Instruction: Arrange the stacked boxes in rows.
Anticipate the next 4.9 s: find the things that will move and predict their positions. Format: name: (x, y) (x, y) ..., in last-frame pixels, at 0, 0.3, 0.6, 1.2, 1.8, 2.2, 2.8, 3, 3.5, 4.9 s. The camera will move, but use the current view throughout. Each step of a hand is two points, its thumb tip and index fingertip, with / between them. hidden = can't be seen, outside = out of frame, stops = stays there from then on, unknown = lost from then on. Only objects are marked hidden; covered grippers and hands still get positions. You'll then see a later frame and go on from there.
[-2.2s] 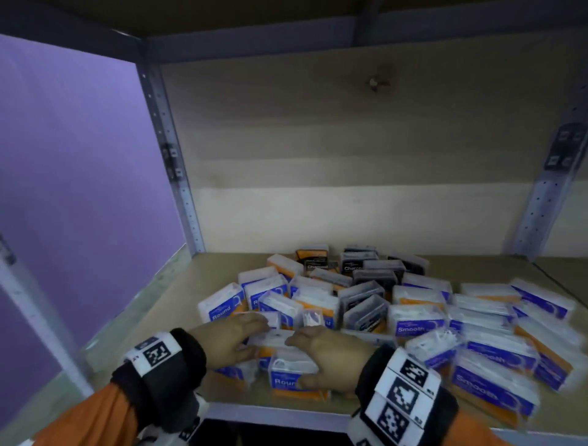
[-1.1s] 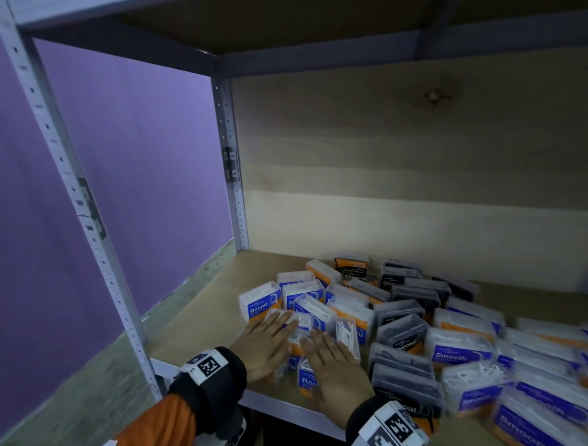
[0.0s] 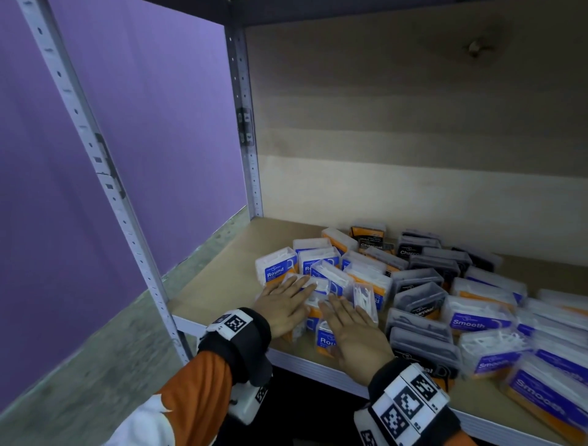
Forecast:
blue and orange Round floss pick box: (311, 245) (311, 245) (311, 245) (311, 245) (311, 245) (311, 245) (311, 245) (311, 245) (311, 245) (298, 246)
left hand: (308, 305)/(314, 278) (309, 304)/(314, 278) (309, 304)/(315, 278) (311, 304)/(315, 278) (311, 304)/(316, 279) (311, 304)/(316, 279) (312, 305)/(316, 280) (311, 308)/(316, 281) (308, 294)/(315, 279) (292, 237)/(300, 229)
right hand: (325, 338)/(317, 291) (324, 339)/(318, 291) (324, 339)/(318, 291) (323, 339)/(318, 291) (323, 340)/(318, 292) (323, 340)/(319, 293) (324, 341)/(319, 293) (323, 344)/(317, 295) (356, 288)/(344, 267) (348, 239)/(343, 234)

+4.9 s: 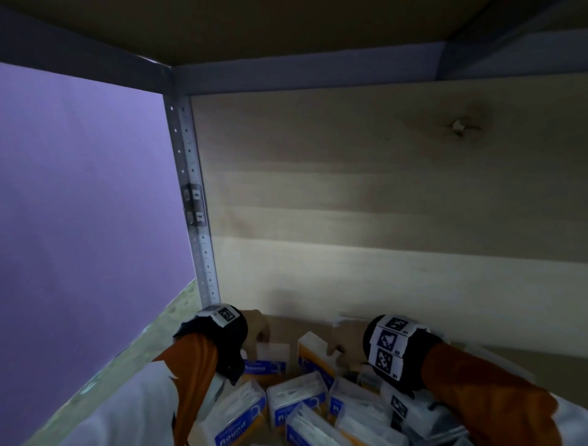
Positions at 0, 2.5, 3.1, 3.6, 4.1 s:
blue and orange Round floss pick box: (266, 361) (240, 356) (238, 352) (238, 351) (240, 345)
blue and orange Round floss pick box: (317, 357) (289, 358) (274, 356) (273, 357) (266, 351)
left hand: (257, 354)/(268, 335) (226, 348)/(244, 328) (226, 345)/(244, 327) (225, 348)/(245, 319) (247, 380)/(244, 368)
right hand: (333, 354)/(325, 341) (313, 355)/(310, 339) (297, 354)/(296, 335) (300, 352)/(301, 345) (311, 377)/(298, 362)

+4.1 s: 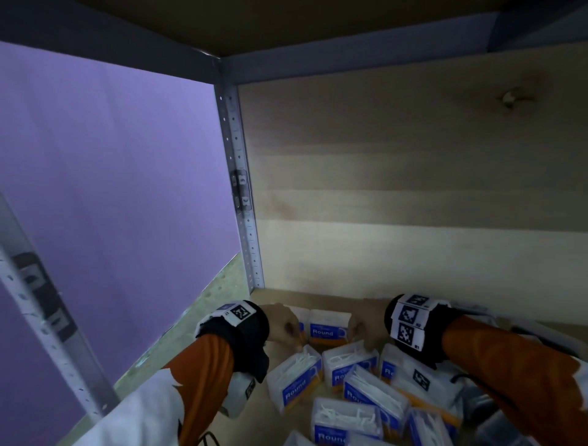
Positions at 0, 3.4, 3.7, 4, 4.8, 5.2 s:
blue and orange Round floss pick box: (296, 378) hidden (282, 338) stops
blue and orange Round floss pick box: (349, 363) hidden (325, 340) stops
blue and orange Round floss pick box: (346, 422) (346, 422) (346, 422) (346, 422) (343, 413) (309, 404)

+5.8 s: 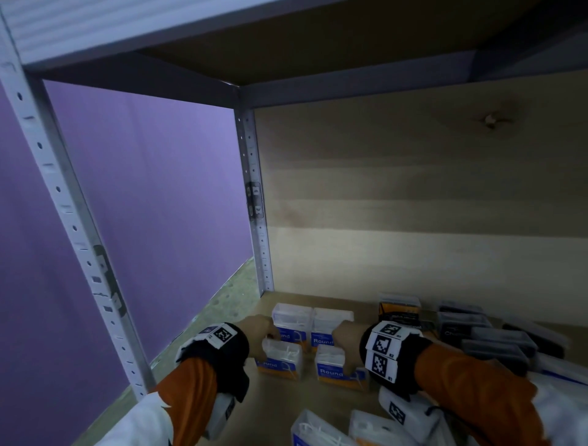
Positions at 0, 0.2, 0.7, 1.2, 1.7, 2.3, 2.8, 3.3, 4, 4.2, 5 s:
blue and orange Round floss pick box: (280, 359) (284, 354) (289, 348) (287, 347) (288, 346) (288, 342) stops
blue and orange Round floss pick box: (341, 367) (332, 359) (330, 354) (330, 354) (332, 353) (328, 346) stops
blue and orange Round floss pick box: (320, 432) (320, 432) (320, 432) (320, 432) (320, 432) (320, 432) (324, 445) (295, 433) (281, 427) stops
blue and orange Round floss pick box: (382, 430) (382, 430) (382, 430) (382, 430) (382, 430) (382, 430) (380, 437) (373, 441) (347, 404) (339, 402) (351, 409)
left hand: (265, 354)/(276, 338) (267, 351)/(280, 332) (274, 344)/(287, 329) (276, 340)/(289, 322) (276, 338)/(281, 330) (305, 372)/(317, 361) (313, 445)/(331, 414) (289, 435)/(301, 410) (277, 426)/(283, 402) stops
right hand: (345, 369)/(353, 354) (338, 361)/(342, 347) (335, 355)/(335, 334) (337, 349)/(335, 333) (339, 343)/(336, 328) (359, 384)/(353, 369) (374, 431)/(367, 403) (349, 434)/(336, 392) (349, 399)/(340, 366) (356, 397)/(345, 363) (376, 406)/(375, 390)

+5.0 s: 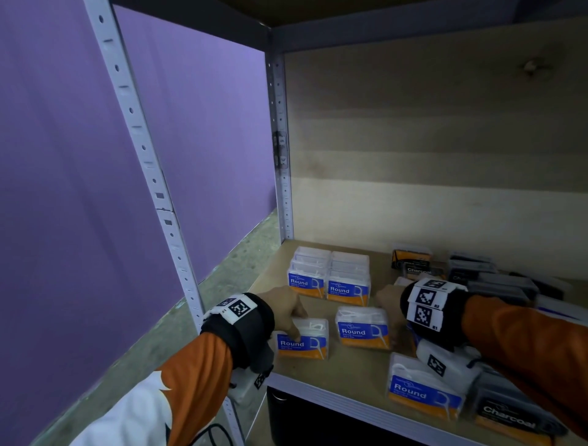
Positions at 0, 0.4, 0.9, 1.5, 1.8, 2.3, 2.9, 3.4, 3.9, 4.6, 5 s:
blue and orange Round floss pick box: (302, 338) (301, 338) (303, 305) (306, 292) (305, 292) (304, 292) (306, 290) (307, 283) stops
blue and orange Round floss pick box: (363, 328) (367, 333) (359, 315) (344, 300) (345, 300) (346, 299) (346, 300) (346, 295) stops
blue and orange Round floss pick box: (424, 388) (424, 388) (424, 388) (424, 388) (424, 388) (424, 388) (424, 388) (424, 388) (420, 387) (337, 354) (308, 345)
blue and orange Round floss pick box: (438, 344) (438, 344) (438, 344) (438, 344) (438, 344) (438, 344) (438, 344) (438, 344) (438, 344) (417, 348) (395, 350)
left hand: (299, 335)/(305, 322) (299, 331)/(306, 318) (295, 300)/(303, 287) (296, 290)/(307, 277) (297, 290)/(308, 278) (299, 289)/(308, 272) (298, 287)/(309, 271) (358, 313)/(364, 303) (397, 377)/(408, 354) (319, 350)/(325, 335) (292, 342)/(297, 322)
right hand: (385, 328)/(385, 318) (385, 339)/(386, 326) (370, 315)/(377, 299) (357, 303)/(363, 289) (356, 302)/(363, 287) (356, 300)/(365, 286) (358, 292)/(361, 278) (403, 294)/(409, 283) (410, 327)/(438, 317) (406, 335)/(418, 322) (383, 343)/(388, 329)

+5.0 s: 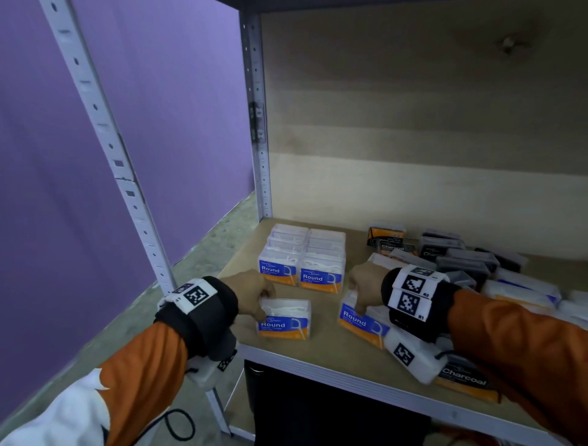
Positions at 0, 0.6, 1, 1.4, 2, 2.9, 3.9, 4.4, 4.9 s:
blue and orange Round floss pick box: (284, 319) (281, 315) (278, 298) (279, 285) (278, 282) (277, 281) (265, 271) stops
blue and orange Round floss pick box: (365, 321) (362, 318) (351, 311) (321, 289) (314, 283) (315, 282) hidden hidden hidden
left hand: (266, 316)/(273, 298) (275, 311)/(287, 292) (267, 293)/(283, 278) (271, 279)/(278, 272) (266, 278)/(282, 263) (268, 276)/(280, 256) (364, 260)/(368, 249) unknown
right hand: (354, 315)/(359, 302) (372, 320)/(373, 311) (365, 311)/(369, 309) (335, 294)/(330, 276) (332, 286)/(324, 271) (332, 282)/(324, 269) (393, 298)/(404, 276) unknown

